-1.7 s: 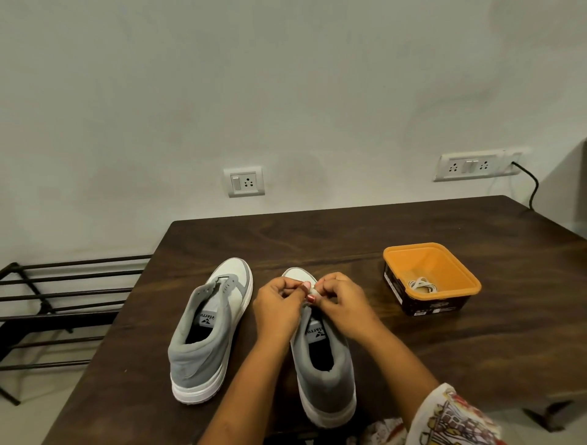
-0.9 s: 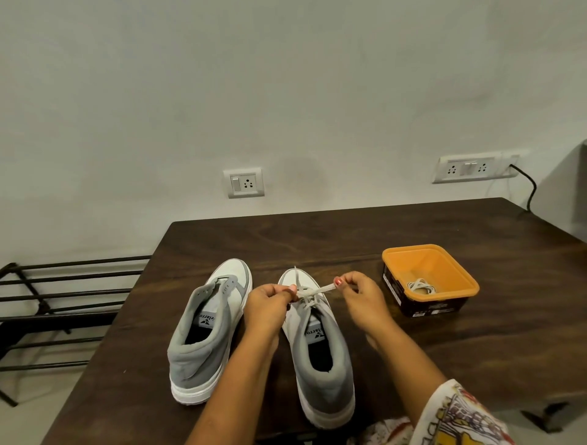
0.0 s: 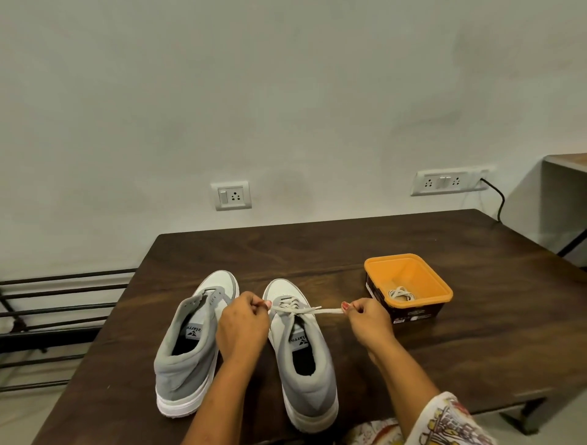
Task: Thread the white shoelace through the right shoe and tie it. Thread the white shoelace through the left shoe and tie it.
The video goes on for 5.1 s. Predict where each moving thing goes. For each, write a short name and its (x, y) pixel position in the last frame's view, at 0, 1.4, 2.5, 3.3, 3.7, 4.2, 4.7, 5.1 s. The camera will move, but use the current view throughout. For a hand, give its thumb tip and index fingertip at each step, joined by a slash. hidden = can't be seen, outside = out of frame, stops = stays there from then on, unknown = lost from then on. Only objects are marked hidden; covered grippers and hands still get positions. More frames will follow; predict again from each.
grey and white sneaker: (302, 360) (302, 360) (322, 315) (326, 308) stops
grey and white sneaker: (194, 343) (194, 343) (194, 343) (194, 343) (194, 343) (193, 339) (225, 370) (231, 371)
white shoelace: (298, 310) (293, 313) (324, 280) stops
white shoelace: (400, 294) (400, 294) (400, 294) (395, 286) (393, 283) (294, 259) (248, 293) (252, 300)
left hand: (263, 295)/(263, 305) (279, 309)/(285, 313) (319, 309)/(303, 299) (377, 283)/(373, 271) (370, 289)/(367, 277) (243, 297)/(225, 284) (255, 352)/(240, 332) (246, 315)/(245, 303)
right hand: (344, 301)/(345, 312) (298, 316)/(303, 320) (338, 303)/(340, 293) (398, 288)/(398, 289) (396, 288)/(398, 293) (291, 259)/(290, 255) (258, 290)/(254, 284) (263, 297)/(259, 289)

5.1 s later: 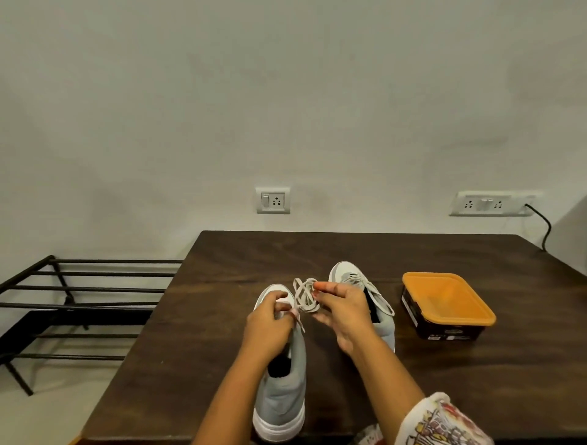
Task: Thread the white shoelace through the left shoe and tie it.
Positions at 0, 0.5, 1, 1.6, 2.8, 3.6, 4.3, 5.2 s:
white shoelace: (305, 295) (290, 292) (302, 302) (301, 297) (301, 296) (281, 286) (281, 307) (304, 333)
left hand: (296, 310)/(296, 298) (251, 271)/(261, 275) (254, 281)/(240, 261) (239, 269)/(249, 267) (298, 287)/(304, 284) (282, 277)/(285, 271) (246, 313)/(255, 303) (293, 295)/(301, 291)
right hand: (312, 295)/(309, 287) (324, 298)/(304, 282) (308, 292)/(292, 292) (315, 292)/(309, 287) (314, 278)/(303, 262) (274, 316)/(271, 308) (325, 283)/(312, 284) (317, 306)/(306, 303)

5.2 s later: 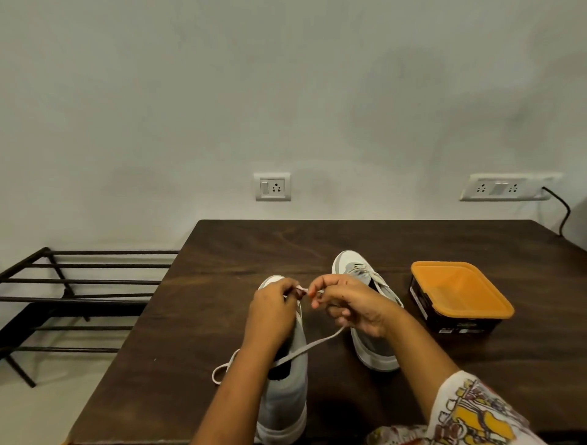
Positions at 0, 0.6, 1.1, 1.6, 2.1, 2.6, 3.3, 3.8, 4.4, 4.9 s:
grey and white sneaker: (280, 362) (280, 362) (280, 362) (281, 347) (278, 349) (279, 350) (277, 348) (277, 350) stops
white shoelace: (305, 330) (318, 348) (316, 340) (317, 338) (308, 350) (304, 354) (307, 350) (304, 349) (275, 338) (299, 342)
left hand: (294, 288)/(302, 283) (286, 284)/(294, 283) (302, 307)/(303, 290) (288, 302)/(287, 314) (285, 305)/(286, 315) (276, 307)/(284, 311) (286, 315)/(289, 313) (278, 300)/(280, 306) (223, 276)/(233, 277) (278, 292)/(276, 292)
right hand: (319, 301)/(307, 298) (318, 314)/(300, 290) (297, 286)/(291, 298) (312, 297)/(296, 296) (298, 296)/(290, 299) (294, 295)/(287, 292) (294, 297)/(280, 298) (294, 299)/(280, 297) (296, 297)/(281, 299) (302, 303)/(281, 297)

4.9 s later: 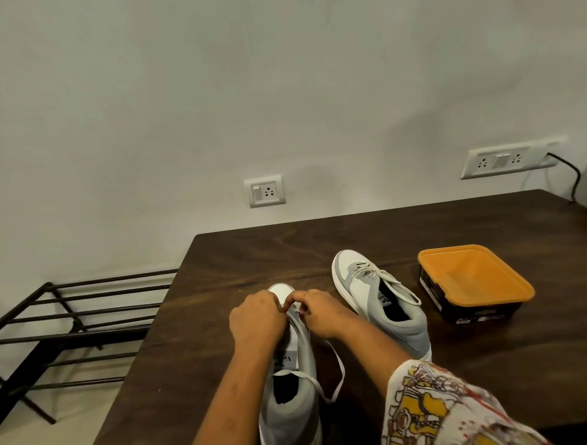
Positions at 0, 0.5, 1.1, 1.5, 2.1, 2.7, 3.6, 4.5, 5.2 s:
grey and white sneaker: (289, 367) (286, 366) (286, 367) (286, 368) (285, 367) (284, 368) (284, 366) (277, 373) (273, 372)
white shoelace: (307, 353) (267, 308) (265, 321) (260, 306) (238, 321) (293, 293) (314, 315) (275, 318) (270, 317)
left hand: (278, 302)/(277, 302) (188, 287)/(186, 276) (179, 294)/(179, 287) (235, 254)/(238, 255) (209, 266)/(207, 260) (254, 289)/(256, 287) (280, 307)/(276, 284) (250, 336)/(268, 325) (247, 337)/(266, 323)
right hand: (305, 311)/(283, 307) (301, 313)/(283, 306) (328, 318)/(305, 297) (259, 331)/(259, 310) (283, 309)/(265, 279) (322, 263)/(311, 272) (313, 292)/(295, 272) (275, 311)/(269, 314) (275, 308)/(277, 304)

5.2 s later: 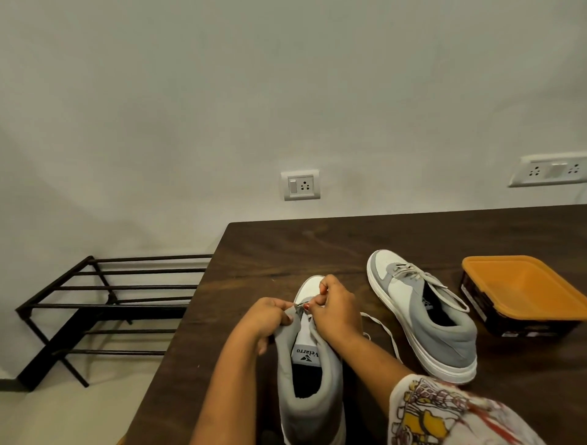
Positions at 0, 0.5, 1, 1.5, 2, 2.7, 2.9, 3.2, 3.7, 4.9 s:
white shoelace: (310, 308) (309, 308) (313, 308) (309, 313) (305, 309) (290, 301) (273, 310) (300, 307) (262, 293) (318, 305)
left hand: (287, 325)/(305, 314) (288, 324)/(306, 314) (295, 323)/(312, 316) (300, 326)/(312, 319) (291, 309)/(303, 311) (262, 286)/(275, 283) (223, 285)/(228, 275) (303, 306)/(296, 318) (219, 271)/(218, 266) (311, 300)/(300, 322)
right hand: (315, 300)/(319, 296) (318, 302)/(317, 299) (322, 305)/(323, 302) (313, 313)/(316, 305) (311, 307)/(312, 304) (316, 309)/(300, 311) (312, 308)/(298, 308) (311, 311)/(300, 311) (306, 310)/(297, 305) (325, 306)/(334, 305)

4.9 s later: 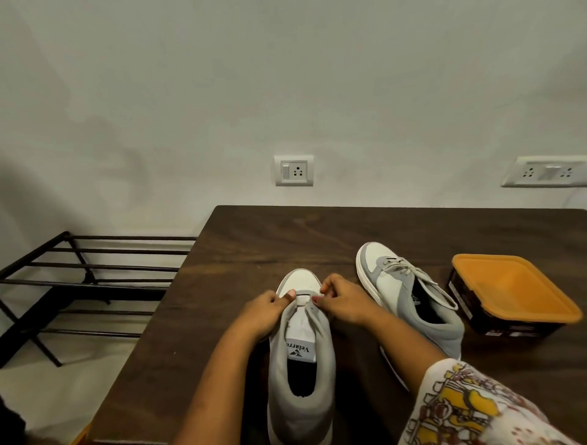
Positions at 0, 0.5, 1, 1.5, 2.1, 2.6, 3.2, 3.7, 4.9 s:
grey and white sneaker: (301, 358) (315, 346) (316, 342) (316, 342) (314, 343) (312, 342) (303, 344) stops
white shoelace: (303, 295) (313, 289) (319, 279) (324, 248) (350, 290) (347, 297) (321, 290) (317, 290) (314, 291)
left hand: (296, 290)/(283, 313) (296, 290)/(297, 297) (287, 260)/(287, 268) (300, 225)/(315, 223) (319, 286)/(339, 276) (320, 298)/(321, 301) (298, 298)/(301, 287) (297, 296)/(299, 288) (308, 294)/(308, 294)
right hand: (310, 297)/(319, 296) (327, 288)/(331, 291) (345, 246)/(341, 247) (356, 227)/(347, 213) (360, 268)/(345, 263) (349, 282)/(337, 270) (314, 290)/(308, 283) (324, 287)/(324, 277) (313, 291)/(304, 287)

